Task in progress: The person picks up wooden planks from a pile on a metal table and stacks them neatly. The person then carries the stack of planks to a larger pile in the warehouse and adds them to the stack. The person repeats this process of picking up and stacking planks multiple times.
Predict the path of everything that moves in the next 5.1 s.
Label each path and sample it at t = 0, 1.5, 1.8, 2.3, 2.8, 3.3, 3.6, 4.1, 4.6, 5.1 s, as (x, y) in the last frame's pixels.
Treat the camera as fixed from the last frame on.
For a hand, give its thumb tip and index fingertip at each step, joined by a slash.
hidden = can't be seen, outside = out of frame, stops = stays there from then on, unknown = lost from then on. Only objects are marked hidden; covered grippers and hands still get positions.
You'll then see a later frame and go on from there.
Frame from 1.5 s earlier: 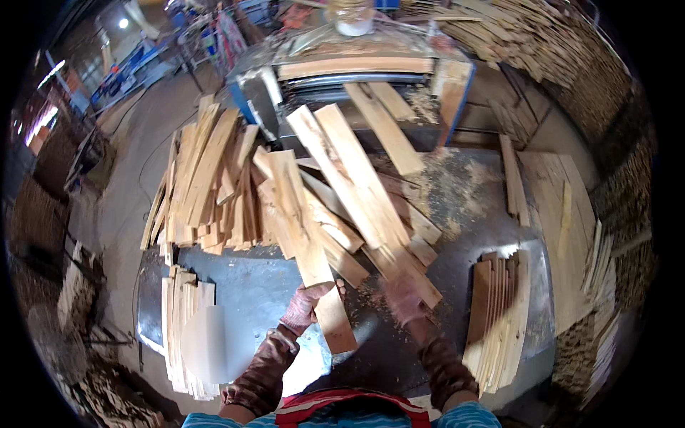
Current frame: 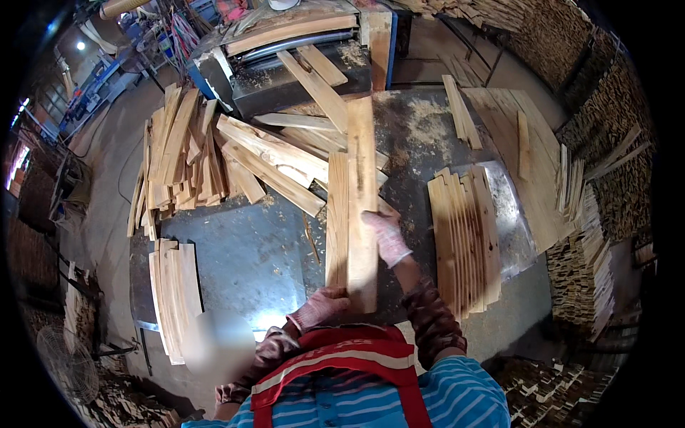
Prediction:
wide plank with grey patch: (362, 203) (177, 160) (165, 148) stops
plank with split end: (337, 219) (337, 219) (341, 212) (336, 227) (287, 229) (272, 218) (251, 249) (244, 259) (235, 286) (207, 294)
pale plank with dark knots: hidden hidden hidden hidden (280, 150) (271, 149) (274, 166) (298, 249) (284, 259) (284, 259)
left hand: (349, 302)/(351, 296) (180, 227)/(185, 224) (160, 180)/(150, 168) (294, 275)/(294, 261) (282, 241)/(284, 225) (266, 230)/(271, 221) (249, 250)/(265, 241) (233, 262)/(257, 249) (245, 299)/(248, 290) (216, 323)/(215, 329)
right hand: (365, 217)/(364, 207) (361, 200)/(374, 183) (331, 279)/(355, 252) (339, 247)/(337, 242) (291, 271)/(287, 255) (319, 183)/(325, 155) (316, 212)/(322, 205) (354, 295)/(352, 291) (308, 235)/(317, 219) (311, 218)/(320, 194)

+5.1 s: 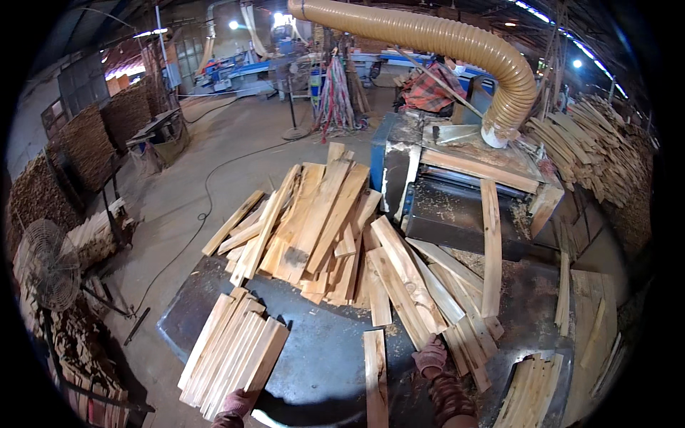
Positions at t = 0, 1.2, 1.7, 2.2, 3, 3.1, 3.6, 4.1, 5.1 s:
tan plank with small knot: (400, 297) (395, 352) (379, 351) (366, 359) (394, 370) (394, 379) (397, 390) (379, 390) (357, 386)
pale plank with wavy grain: (409, 273) (404, 271) (403, 297) (377, 366) hidden hidden hidden hidden (384, 391)
smooth yellowish plank: hidden (444, 281) (444, 281) (444, 281) (445, 340) (449, 360) (443, 388) (419, 402) (368, 410)
left hand: (255, 395)/(248, 396) (383, 371)/(393, 371) (368, 376)/(361, 369) (362, 383)/(356, 376) (386, 386)/(397, 387) (381, 382)/(400, 385) (391, 393)/(393, 391) (372, 383)/(383, 386) (331, 424)/(346, 413)
right hand: (413, 356)/(432, 339) (420, 331)/(434, 314) (415, 356)/(426, 341) (394, 413)/(400, 403) (452, 379)/(430, 382) (456, 392)/(432, 394) (458, 397)/(434, 401) (413, 421)/(401, 416) (393, 421)/(395, 408)

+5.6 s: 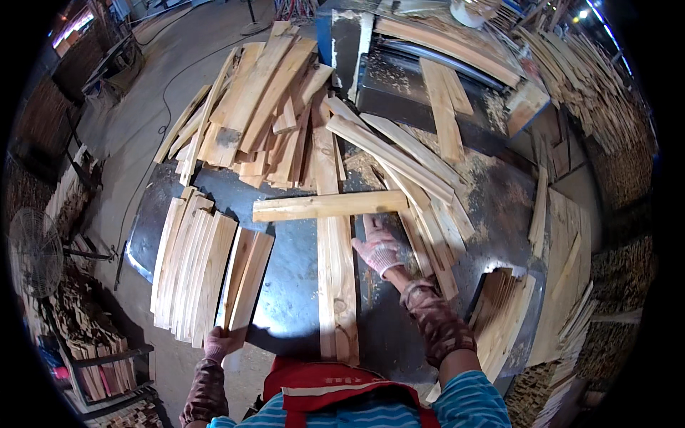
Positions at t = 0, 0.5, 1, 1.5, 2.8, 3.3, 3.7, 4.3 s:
tan plank with small knot: (233, 278) (212, 271) (217, 272) (217, 282) (217, 282) hidden hidden hidden
smooth yellowish plank: (252, 280) (226, 276) (228, 275) (227, 287) stops
plank with long dark streak: (330, 205) (312, 203) (363, 261) (351, 282) (355, 288) stops
wide rough-edged plank: (441, 109) (441, 109) (441, 109) (441, 109) (344, 183) (310, 100) stops
long narrow pale plank: hidden hidden hidden hidden (449, 113) (422, 175) (334, 222) (263, 63)
long pale plank: (390, 158) (390, 158) (390, 158) (390, 158) (390, 158) (390, 158) (390, 158) (369, 151)
left hand: (232, 338)/(226, 333) (213, 330)/(196, 313) (208, 319)/(184, 304) (306, 290)/(293, 266) (323, 258)/(326, 250) (284, 153)/(268, 122) (334, 256)/(340, 252) (243, 114)/(226, 91)
right hand: (356, 241)/(369, 219) (370, 226)/(371, 212) (395, 283)/(379, 291) (362, 335)/(363, 333) (453, 161)/(475, 146) (392, 252)/(425, 228) (379, 248)/(380, 235) (406, 196)/(415, 174)

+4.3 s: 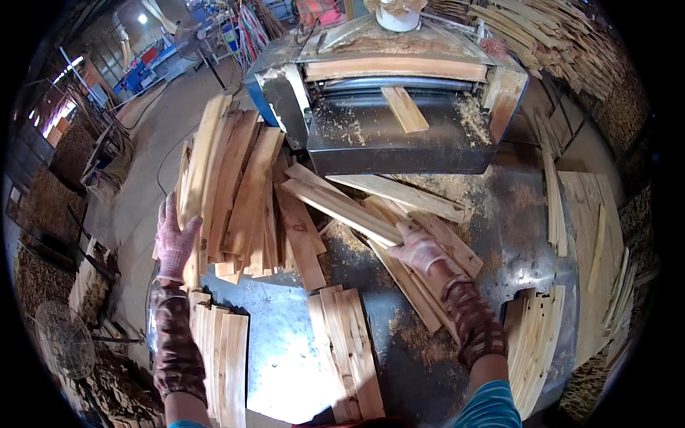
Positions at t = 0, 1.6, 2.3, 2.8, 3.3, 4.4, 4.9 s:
long narrow pale plank: (201, 160) (204, 190) hidden hidden hidden hidden hidden
long pale plank: (342, 212) (329, 322) (221, 217) stops
orange-brown plank: hidden (384, 288) (378, 343) (351, 308) (341, 171) (394, 108) (394, 108)
plank with brown streaks: (405, 109) (405, 109) (405, 109) (405, 109) (405, 109) (356, 196) (349, 306)
light wooden plank: hidden hidden hidden (412, 167) (412, 167) (393, 175) (386, 251)
left hand: (194, 223)/(173, 204) (335, 335)/(340, 328) (320, 332)/(308, 304) (366, 353)/(368, 343) (349, 311)/(349, 290) (372, 256)/(359, 243) (357, 355)/(358, 354)
right hand: (393, 252)/(399, 222) (407, 348)/(404, 344) (397, 399)/(378, 395) (364, 393)/(387, 355) (356, 288)/(377, 255) (452, 220)/(430, 217) (425, 323)/(422, 317)

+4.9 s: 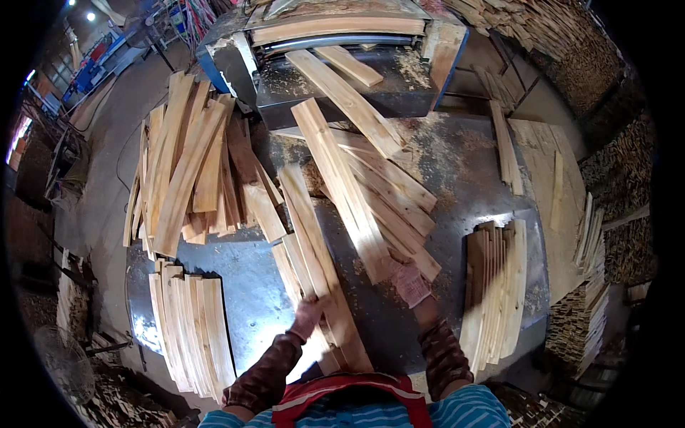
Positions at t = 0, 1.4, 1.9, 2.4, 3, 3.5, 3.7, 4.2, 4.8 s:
plank with brown streaks: (310, 241) (279, 258) (262, 297) (224, 328) (222, 338) stops
light wooden plank: (340, 190) (333, 207) (329, 266) (331, 278) (323, 291) (353, 273) (338, 293) (338, 290) hidden
long pinkish plank: (342, 102) (342, 102) (342, 102) (342, 102) (342, 102) (342, 102) (342, 102) (289, 163) (307, 205)
smooth pale plank: (349, 65) (349, 65) (349, 65) (349, 65) (349, 65) (349, 65) (349, 65) (320, 139) (335, 171)
left hand: (329, 299)/(331, 299) (289, 278)/(307, 271) (259, 325)/(266, 330) (229, 364)/(222, 366) (304, 312)/(307, 302) (368, 346)/(368, 335) (332, 305)/(326, 292) (294, 149)/(265, 167) (307, 209)/(314, 203)
right hand: (389, 259)/(386, 254) (372, 274)/(371, 268) (367, 301)/(360, 306) (372, 333)/(376, 332) (366, 320)/(363, 329) (348, 315)/(368, 290) (340, 321)/(346, 305) (369, 165)/(386, 138) (388, 193)/(391, 185)

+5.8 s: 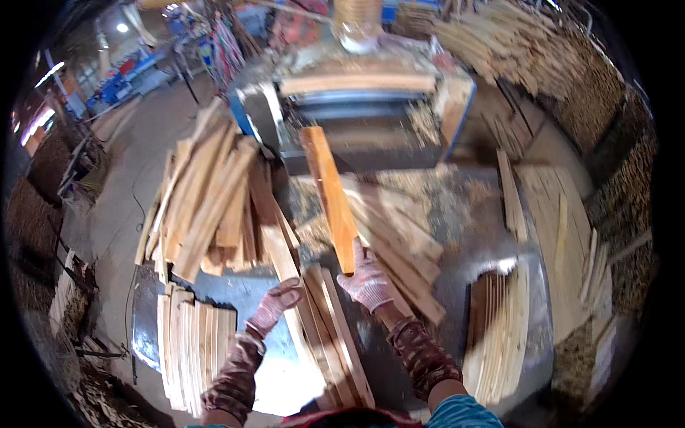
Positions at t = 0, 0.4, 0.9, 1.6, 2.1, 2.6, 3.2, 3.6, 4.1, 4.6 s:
orange-brown plank: (330, 200) (350, 324) (369, 350) (369, 350) (369, 350) (369, 350) (369, 350) (369, 350) (369, 350) hidden
smooth pale plank: (399, 311) (398, 312) (364, 313) (326, 326) (311, 336) (340, 357) (354, 341) (349, 342) (343, 334) (245, 371)
pale plank with dark grain: hidden hidden hidden (381, 254) (405, 285) (385, 280) (411, 299) (408, 311) (382, 318) (360, 340)
left hand: (296, 293)/(298, 282) (306, 353)/(299, 342) (355, 352)/(355, 340) (316, 343)/(322, 335) (304, 344)/(310, 339) (330, 372)/(333, 365) (338, 354)/(338, 346) (334, 352)/(339, 348) (339, 353)/(343, 342) (247, 381)/(249, 377)
right hand: (345, 276)/(361, 238) (366, 383)/(373, 364) (364, 361)/(370, 347) (414, 293)/(417, 282) (423, 348)/(426, 344) (401, 331)/(419, 314) (413, 358)/(423, 348) (420, 351)/(412, 347) (404, 368)/(399, 360) (387, 367)/(399, 354)

